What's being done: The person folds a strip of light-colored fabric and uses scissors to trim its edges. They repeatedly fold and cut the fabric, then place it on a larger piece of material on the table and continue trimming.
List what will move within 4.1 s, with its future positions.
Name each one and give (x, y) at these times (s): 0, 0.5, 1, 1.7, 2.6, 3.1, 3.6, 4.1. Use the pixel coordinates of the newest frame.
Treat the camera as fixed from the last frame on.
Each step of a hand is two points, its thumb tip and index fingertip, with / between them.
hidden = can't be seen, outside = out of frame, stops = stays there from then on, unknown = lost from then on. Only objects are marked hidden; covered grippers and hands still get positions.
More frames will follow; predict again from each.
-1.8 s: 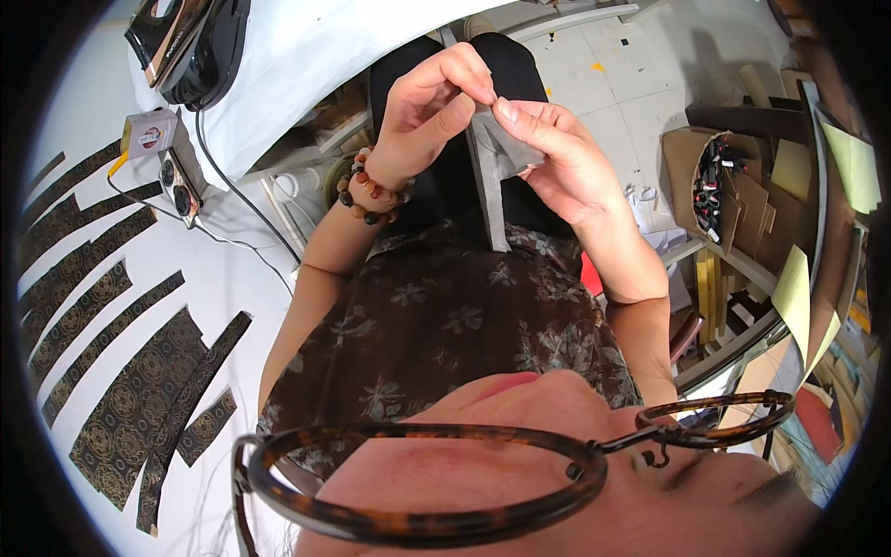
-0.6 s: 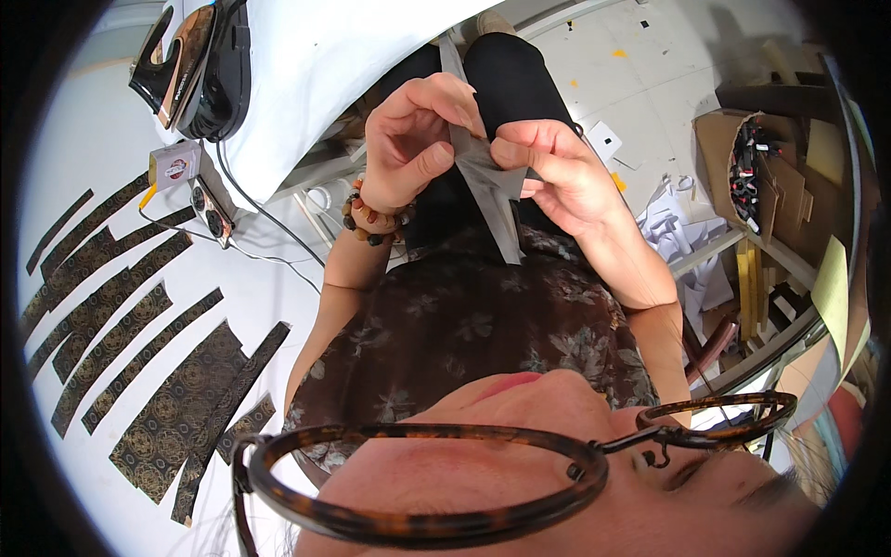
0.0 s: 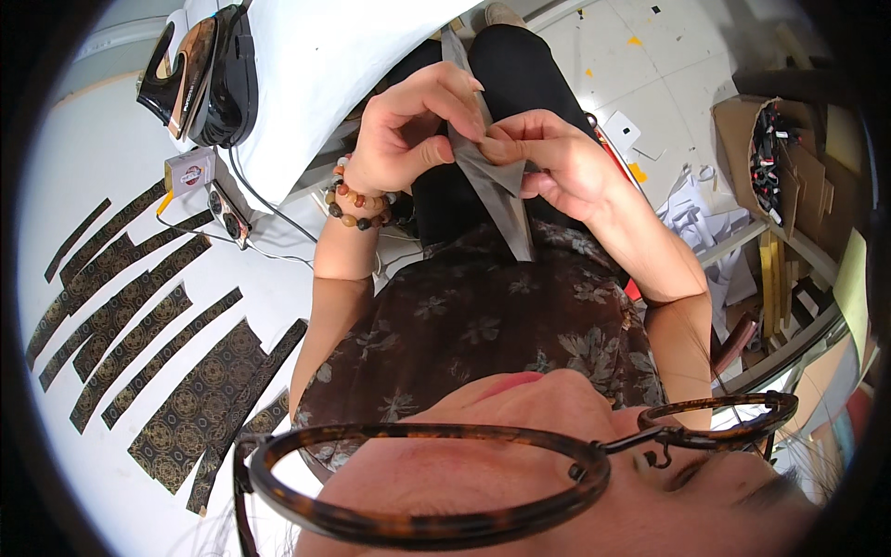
tan board edged with grey fabric: (490, 170) (485, 173) (486, 174) (441, 159) (430, 191) stops
left hand: (458, 166)/(470, 135) (450, 158)/(466, 127) (456, 159)/(473, 133) (266, 142)/(355, 84) (350, 172)/(313, 139) (352, 175)/(317, 139) (350, 174)/(325, 139) (353, 171)/(325, 137)
right hand: (481, 142)/(486, 166) (469, 140)/(472, 161) (473, 138)/(477, 166) (450, 136)/(449, 144) (369, 147)/(366, 138) (376, 141)/(354, 136) (385, 155)/(379, 142) (376, 140)/(361, 129)

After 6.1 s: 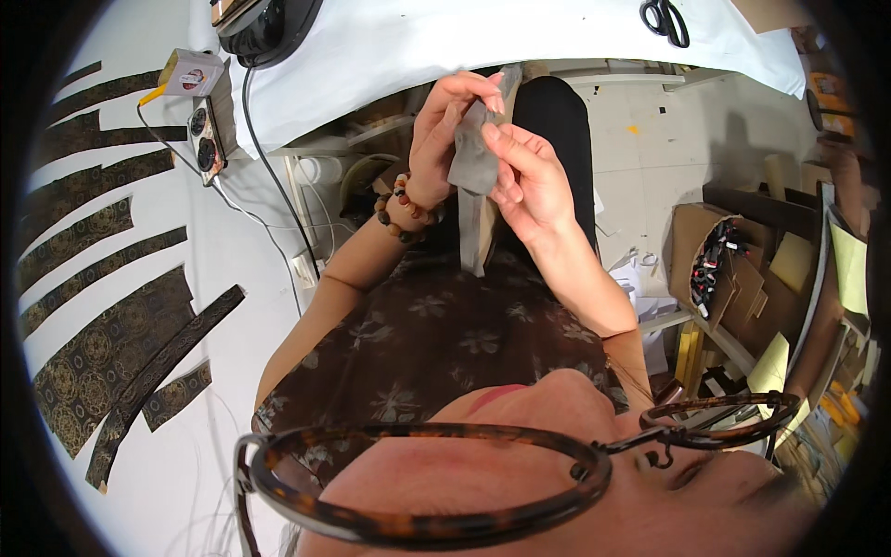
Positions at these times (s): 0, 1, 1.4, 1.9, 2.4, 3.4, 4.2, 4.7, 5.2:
tan board edged with grey fabric: (477, 170) (477, 179) (480, 185) (502, 177) (503, 178) (486, 177) (491, 171) (474, 172) (458, 172)
left hand: (452, 105)/(498, 94) (441, 112)/(479, 148) (462, 107)/(487, 143) (505, 103)/(510, 140) (496, 113)/(503, 152) (450, 112)/(468, 149) (465, 109)/(507, 145) (425, 130)/(438, 135) (440, 156)/(414, 95)
right hand: (490, 121)/(501, 157) (487, 131)/(485, 163) (500, 143)/(495, 166) (521, 181)/(532, 166) (538, 172)/(547, 173) (512, 194)/(530, 160) (518, 186)/(532, 171) (489, 147)/(483, 129) (442, 162)/(439, 151)

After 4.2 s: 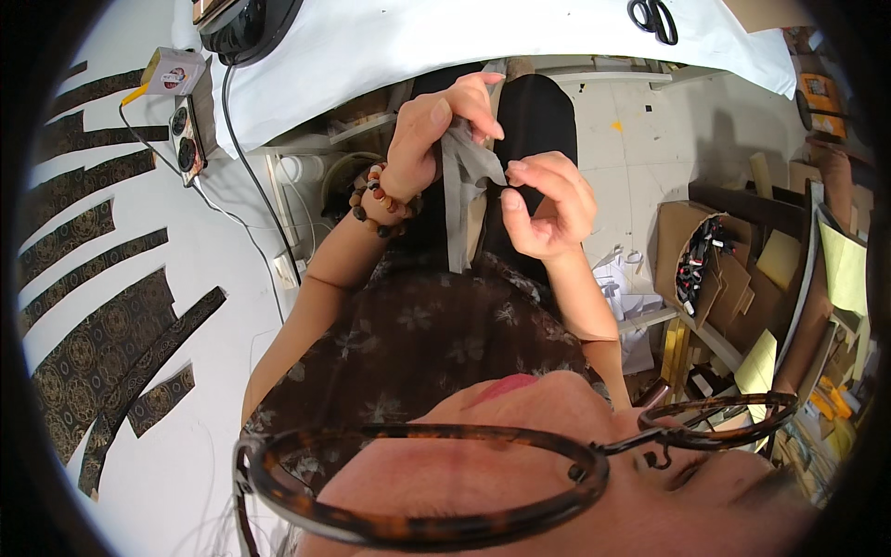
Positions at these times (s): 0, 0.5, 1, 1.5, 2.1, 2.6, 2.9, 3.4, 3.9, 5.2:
tan board edged with grey fabric: (471, 167) (452, 168) (436, 169) (445, 174) (439, 175) (440, 170) (438, 166) (432, 135) (397, 120) (463, 157)
left hand: (442, 102)/(487, 140) (402, 125)/(416, 131) (418, 152)/(391, 89) (404, 173)/(393, 142) (401, 182)/(374, 137) (400, 187)/(377, 142) (416, 193)/(377, 139) (434, 180)/(381, 114) (402, 154)/(338, 87) (431, 155)/(423, 90)
right hand: (498, 182)/(513, 167) (469, 142)/(463, 123) (421, 158)/(417, 146) (420, 157)/(403, 122) (442, 169)/(427, 114) (453, 155)/(433, 121) (464, 134)/(440, 109) unknown

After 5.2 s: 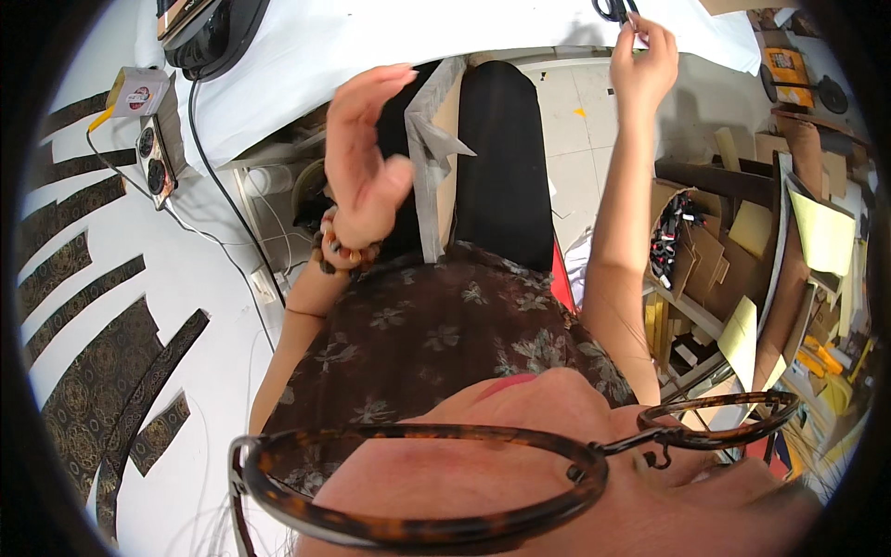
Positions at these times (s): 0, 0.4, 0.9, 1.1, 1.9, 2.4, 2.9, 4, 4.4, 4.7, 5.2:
black scissors: (615, 8) (604, 40) (586, 86) (576, 110) (448, 208) (440, 206) (440, 205) (558, 3) (572, 2) stops
left hand: (410, 152)/(399, 87) (450, 169)/(410, 114) (397, 152)/(375, 113) (375, 157)/(369, 127) (359, 163)/(362, 136) (365, 166)/(368, 139) (365, 169)/(375, 143) (367, 102)/(403, 95) (402, 94)/(425, 96) (398, 98)/(422, 100) (395, 114)/(419, 118)
right hand: (623, 28)/(628, 21) outside outside/(598, 0) (562, 146)/(561, 117) (496, 245)/(459, 242) (501, 242)/(451, 242) (500, 239)/(447, 244) outside (460, 99)/(456, 155) (434, 110)/(451, 148) (437, 137)/(454, 161)

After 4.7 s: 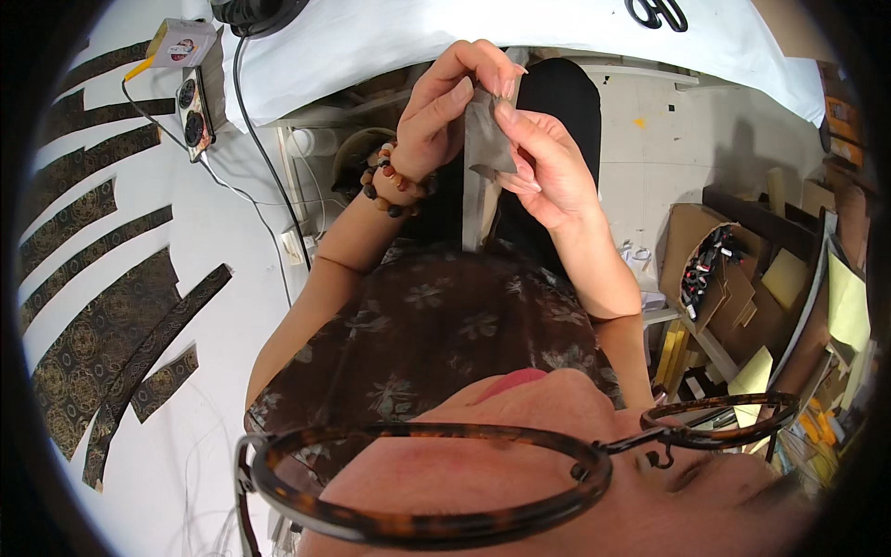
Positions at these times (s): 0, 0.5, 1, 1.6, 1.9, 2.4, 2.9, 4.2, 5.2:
tan board edged with grey fabric: (484, 153) (485, 155) (489, 164) (490, 160) (483, 160) (488, 169) (490, 171) (505, 159) (514, 176)
black scissors: (654, 11) (654, 11) (654, 11) (654, 11) (654, 11) (654, 11) (654, 11) hidden (569, 234)
left hand: (466, 88)/(490, 93) (461, 105)/(485, 112) (476, 107)/(484, 122) (447, 70)/(473, 132) (438, 75)/(482, 136) (477, 85)/(489, 136) (475, 95)/(492, 136) (489, 183)/(472, 156) (471, 169)/(487, 155)
right hand: (501, 106)/(513, 149) (500, 135)/(514, 163) (487, 139)/(498, 163) (492, 188)/(512, 160) (506, 171)/(508, 153) (532, 178)/(539, 178) (536, 171)/(555, 169) (648, 8)/outside (597, 292)/(560, 264)

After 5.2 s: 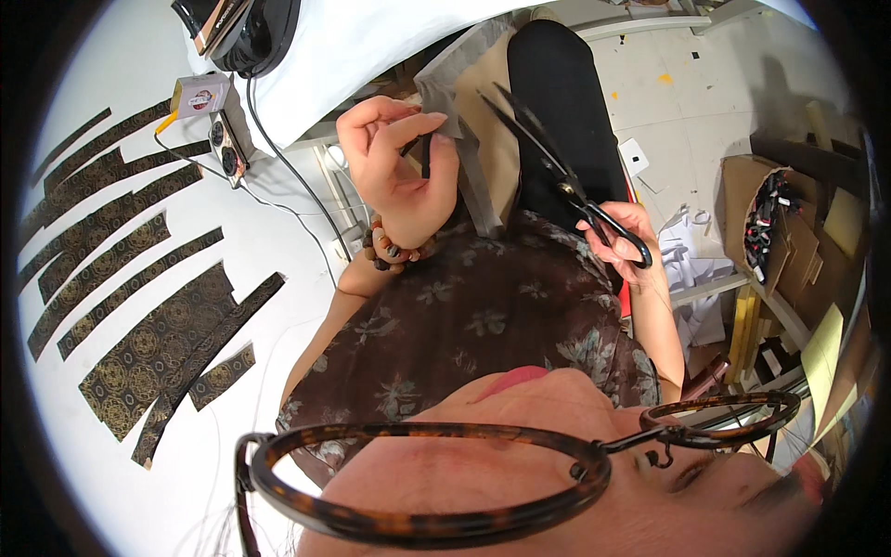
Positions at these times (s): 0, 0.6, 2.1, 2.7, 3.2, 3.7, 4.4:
black scissors: (571, 185) (538, 177) (528, 164) hidden hidden hidden hidden
left hand: (439, 137)/(439, 118) (423, 141)/(424, 122) (426, 140)/(420, 119) (417, 128)/(406, 111) (427, 130)/(414, 113) (431, 136)/(412, 120) (464, 143)/(450, 123)
right hand: (620, 246)/(582, 224) (588, 228)/(552, 209) (574, 213)/(547, 192) outside (470, 105)/(455, 75) (465, 133)/(450, 117) (452, 83)/(463, 116)

